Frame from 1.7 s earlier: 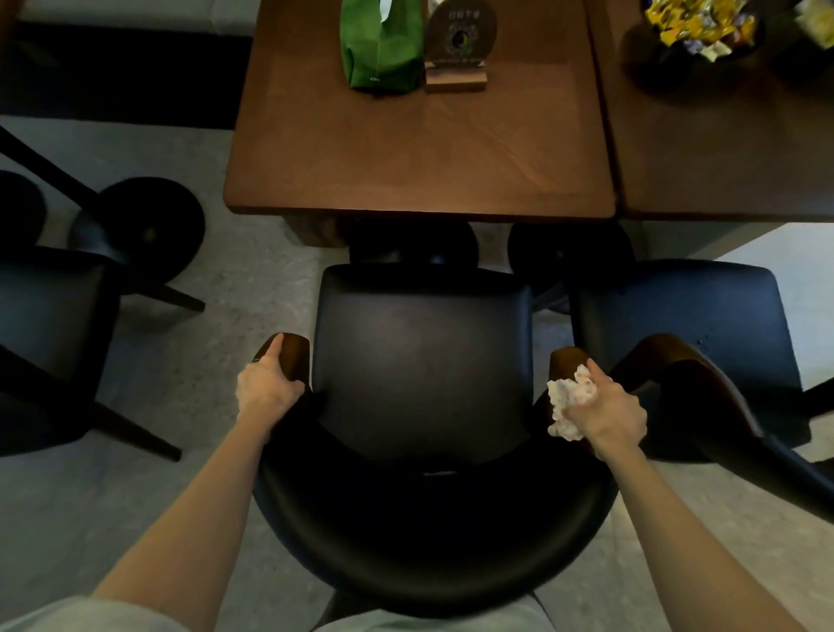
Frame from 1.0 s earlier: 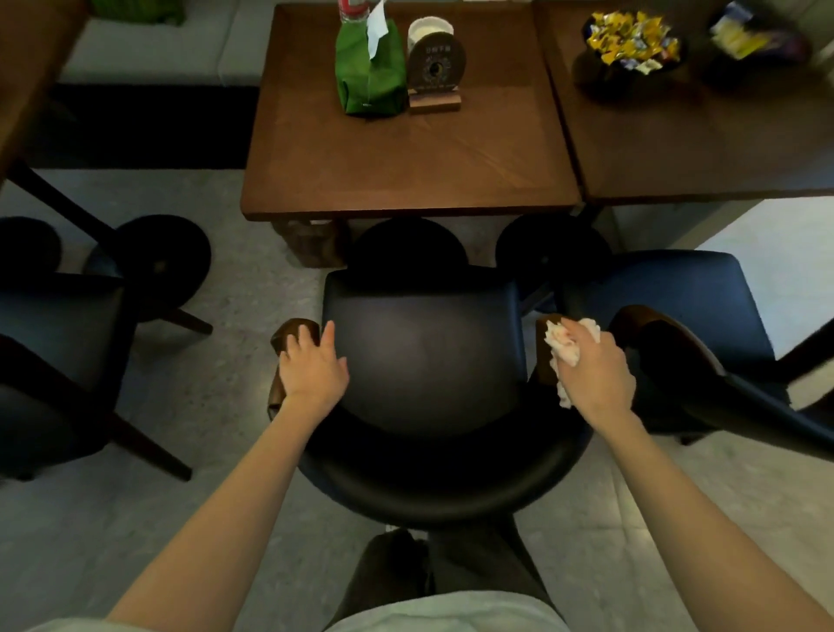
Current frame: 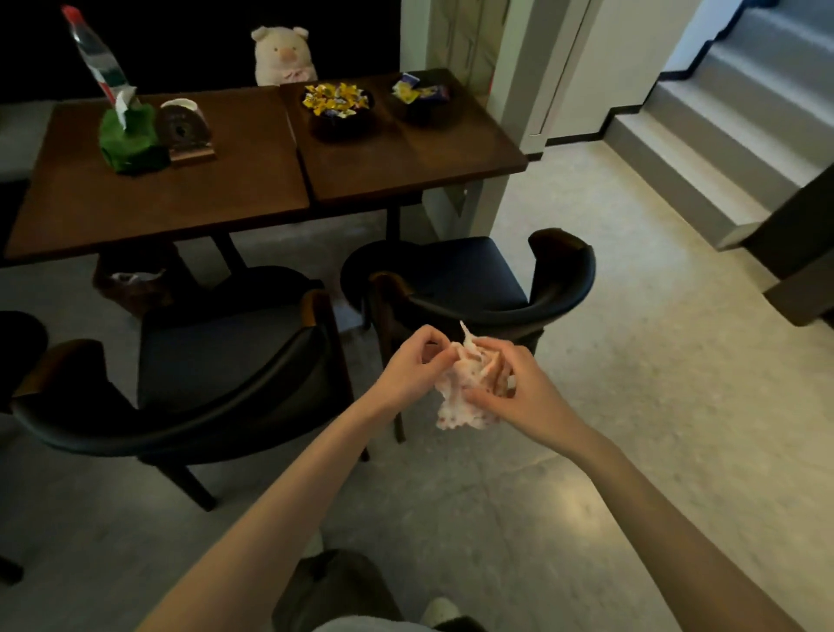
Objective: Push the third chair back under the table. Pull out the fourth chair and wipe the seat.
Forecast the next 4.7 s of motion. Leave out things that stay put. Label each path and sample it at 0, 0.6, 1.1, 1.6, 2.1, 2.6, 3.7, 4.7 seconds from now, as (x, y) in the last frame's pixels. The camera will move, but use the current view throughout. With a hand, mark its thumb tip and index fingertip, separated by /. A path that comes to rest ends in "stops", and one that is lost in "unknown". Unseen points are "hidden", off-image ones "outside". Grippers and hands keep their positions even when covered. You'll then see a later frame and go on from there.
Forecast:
black chair with wooden arms: (476, 289) (476, 289) (476, 289) (477, 303) (477, 309) (490, 324) (493, 341) (511, 359)
pink dotted cloth: (469, 384) (602, 306) (629, 278) (608, 293) (605, 297) (622, 324) (631, 297) (648, 307)
left hand: (459, 350)/(454, 354) (574, 280)/(571, 273) (492, 279)/(459, 269) (500, 298)/(448, 309) (474, 307)/(425, 307) (482, 328)/(432, 328) (434, 304)/(397, 278) (439, 327)/(407, 301)
right hand: (459, 391)/(472, 337) (639, 274)/(631, 277) (615, 238)/(615, 238) (578, 257)/(591, 242) (574, 265)/(587, 251) (592, 287)/(605, 272) (565, 271)/(580, 241) (589, 291)/(589, 263)

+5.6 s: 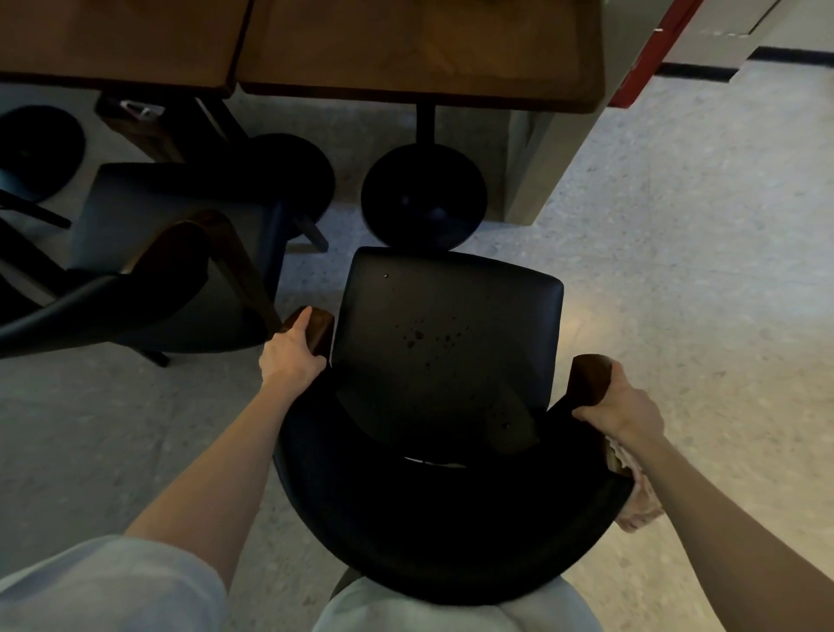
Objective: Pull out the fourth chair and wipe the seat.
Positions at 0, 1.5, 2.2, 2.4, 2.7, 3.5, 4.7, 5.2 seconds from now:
black chair with wooden arms: (443, 410) (387, 405) stops
pink dotted cloth: (636, 495) (801, 311) (649, 204) (620, 225) (593, 223) (528, 290) (538, 325) (486, 322)
left hand: (324, 359)/(304, 305) (747, 277)/(737, 285) (631, 220)/(626, 225) (608, 252)/(589, 257) (608, 275)/(589, 278) (546, 306)/(536, 308) (527, 365)/(517, 370) (522, 354)/(508, 364)
right hand: (570, 411)/(609, 361) (821, 294)/(825, 288) (649, 168)/(653, 156) (614, 188)/(619, 170) (576, 192)/(573, 210) (522, 245)/(521, 257) (539, 328)/(519, 334) (490, 326)/(477, 337)

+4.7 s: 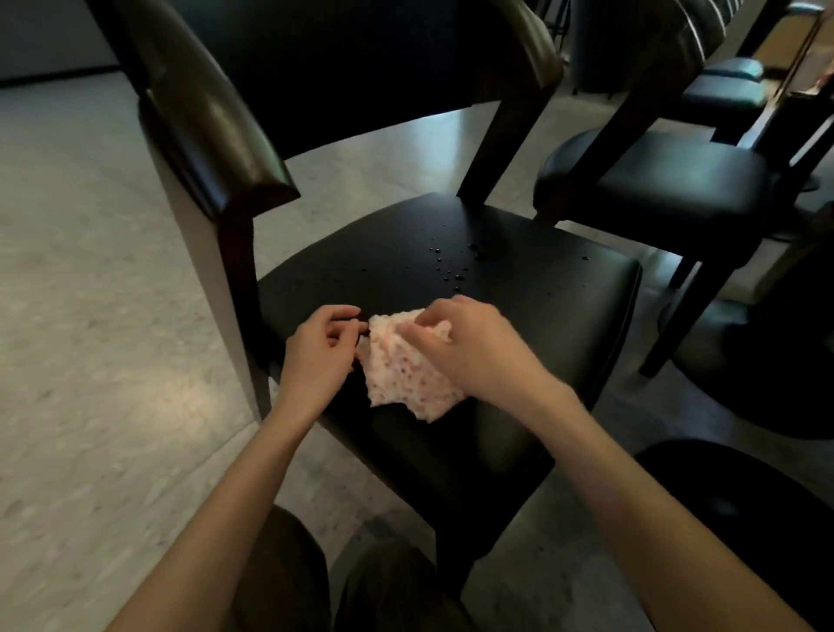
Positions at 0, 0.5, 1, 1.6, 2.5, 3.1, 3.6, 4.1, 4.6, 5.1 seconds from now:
pink dotted cloth: (407, 367) (459, 329) (437, 371) (539, 252) (520, 233) (467, 257) (503, 237) (488, 181) (482, 248) (552, 191)
left hand: (353, 318)/(357, 306) (375, 326)/(375, 296) (374, 307)/(380, 280) (418, 288)/(416, 258) (399, 286)/(398, 261) (374, 288)/(378, 257) (382, 283)/(383, 255) (389, 284)/(383, 254) (381, 280)/(380, 250) (420, 274)/(417, 240)
right hand: (400, 329)/(410, 316) (450, 322)/(442, 295) (415, 362)/(405, 333) (536, 241)/(536, 243) (497, 238)/(507, 217) (456, 264)/(444, 252) (483, 244)/(483, 241) (495, 184)/(497, 200) (451, 263)/(437, 248) (562, 206)/(557, 173)

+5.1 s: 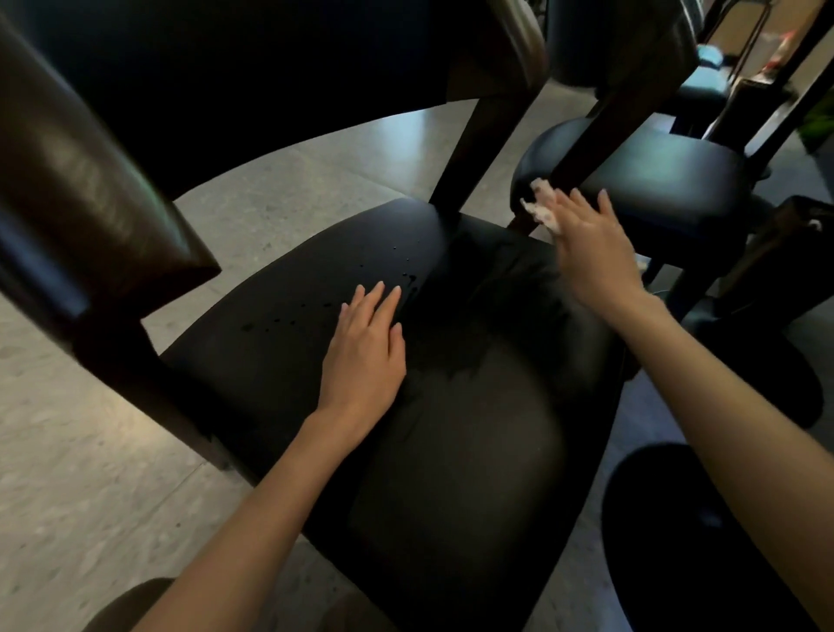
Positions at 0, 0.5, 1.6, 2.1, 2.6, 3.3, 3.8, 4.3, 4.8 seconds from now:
pink dotted cloth: (545, 211) (543, 290) (498, 243) (495, 245) (529, 233) (541, 247) (482, 219) (533, 234) (451, 314)
left hand: (396, 318)/(391, 275) (400, 317)/(394, 282) (395, 315)/(395, 285) (392, 318)/(393, 288) (397, 320)/(398, 290) (385, 324)/(398, 291) (394, 317)/(401, 287) (395, 317)/(400, 288) (363, 309)/(375, 275)
right hand: (557, 229)/(550, 190) (503, 302)/(479, 294) (441, 248)/(434, 233) (497, 257)/(492, 236) (537, 247)/(531, 223) (555, 265)/(543, 246) (480, 222)/(474, 226) (538, 248)/(538, 250) (438, 331)/(418, 302)

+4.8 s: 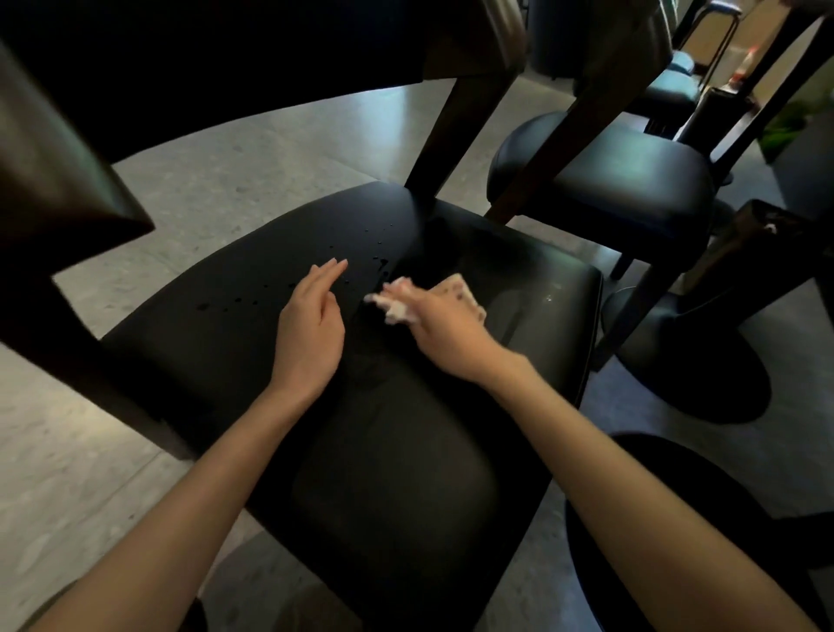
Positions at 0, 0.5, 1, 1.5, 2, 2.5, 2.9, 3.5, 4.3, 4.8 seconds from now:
pink dotted cloth: (420, 300) (424, 231) (361, 315) (350, 326) (410, 222) (350, 239) (367, 223) (364, 203) (342, 191) (334, 221)
left hand: (327, 291)/(340, 255) (278, 317)/(263, 275) (260, 320)/(248, 278) (255, 323)/(247, 281) (263, 318)/(248, 275) (249, 320)/(231, 280) (253, 318)/(233, 280) (273, 319)/(241, 272) (274, 317)/(224, 273) (261, 318)/(209, 272)
right hand: (406, 316)/(386, 286) (410, 249)/(415, 216) (356, 342)/(332, 321) (355, 321)/(343, 307) (392, 217)/(413, 209) (344, 218)/(345, 219) (361, 220)/(368, 224) (359, 184)/(369, 192) (338, 169)/(331, 166) (258, 221)/(268, 237)

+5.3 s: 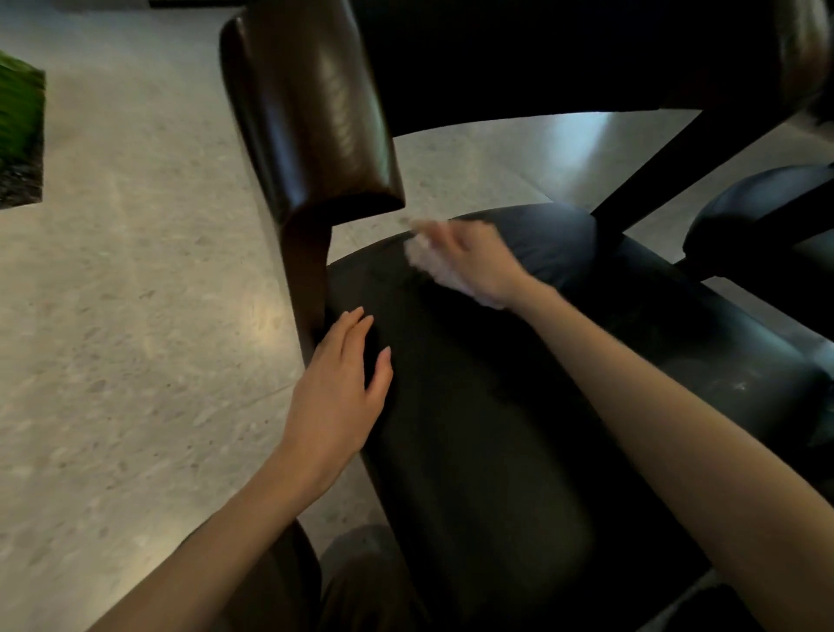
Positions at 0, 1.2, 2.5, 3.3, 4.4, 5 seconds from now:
pink dotted cloth: (437, 265) (398, 312) (455, 237) (413, 329) (565, 515) (693, 406)
left hand: (388, 347)/(370, 306) (370, 394)/(361, 350) (374, 382)/(370, 349) (363, 386)/(365, 350) (479, 412)/(484, 396) (504, 413)/(518, 375)
right hand: (429, 225)/(411, 239) (353, 317)/(345, 322) (470, 217)/(465, 222) (386, 340)/(388, 318) (555, 459)/(562, 395) (692, 365)/(689, 351)

